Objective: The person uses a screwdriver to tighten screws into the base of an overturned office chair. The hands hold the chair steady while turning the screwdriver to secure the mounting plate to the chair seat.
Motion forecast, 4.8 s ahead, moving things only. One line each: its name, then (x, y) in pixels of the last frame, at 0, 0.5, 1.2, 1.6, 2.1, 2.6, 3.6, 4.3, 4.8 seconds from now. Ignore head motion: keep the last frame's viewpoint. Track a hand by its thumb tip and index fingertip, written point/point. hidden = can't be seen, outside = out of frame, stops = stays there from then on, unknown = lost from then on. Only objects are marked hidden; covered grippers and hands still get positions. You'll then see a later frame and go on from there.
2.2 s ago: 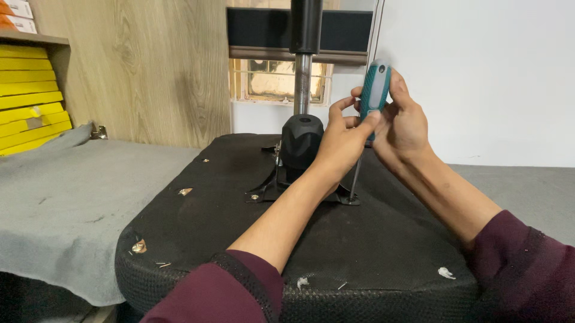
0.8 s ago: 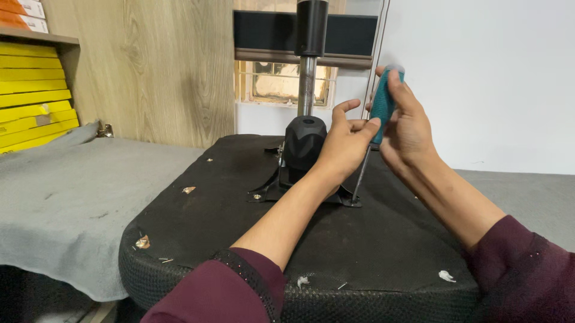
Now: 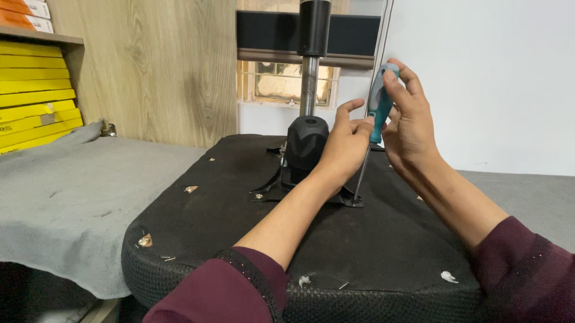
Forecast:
left hand: (372, 117)/(362, 101) (372, 122)/(360, 106) (381, 121)/(355, 105) (383, 127)/(357, 104) (379, 122)/(359, 105) (374, 119)/(358, 107) (375, 115)/(357, 106) (373, 118)/(354, 106) (383, 121)/(357, 103)
right hand: (396, 75)/(388, 64) (402, 75)/(392, 59) (402, 77)/(384, 72) (393, 81)/(387, 65) (398, 77)/(395, 63) (409, 72)/(392, 61) (413, 74)/(392, 61) (409, 73)/(390, 64) (416, 75)/(389, 65)

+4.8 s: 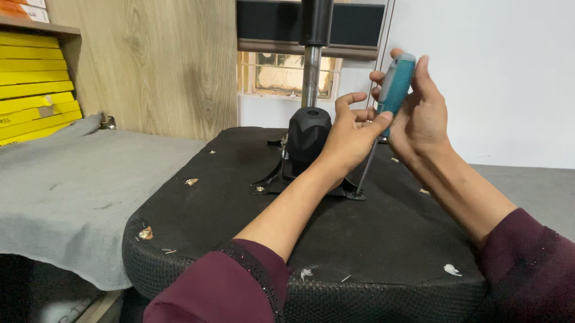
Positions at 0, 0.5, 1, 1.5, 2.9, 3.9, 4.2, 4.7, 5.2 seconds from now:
left hand: (387, 114)/(360, 95) (388, 122)/(360, 96) (385, 117)/(358, 98) (378, 107)/(365, 96) (383, 118)/(363, 102) (381, 114)/(361, 102) (381, 115)/(361, 102) (385, 116)/(363, 99) (386, 116)/(365, 101)
right hand: (421, 66)/(393, 56) (415, 61)/(390, 55) (415, 65)/(396, 52) (420, 66)/(402, 56) (410, 65)/(390, 56) stops

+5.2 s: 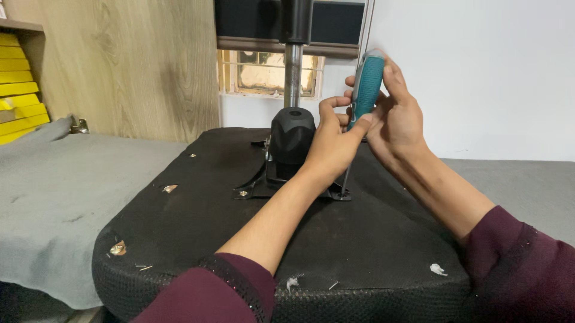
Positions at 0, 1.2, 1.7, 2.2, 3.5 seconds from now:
teal and gray screwdriver: (365, 99) (368, 99) (362, 100) (363, 100) (373, 107)
left hand: (368, 116)/(347, 100) (360, 112)/(342, 100) (364, 118)/(342, 98) (369, 115)/(340, 95) (356, 112)/(368, 105)
right hand: (388, 67)/(374, 56) (389, 71)/(365, 74) (385, 70)/(364, 79) (374, 66)/(364, 63) (392, 60)/(391, 46)

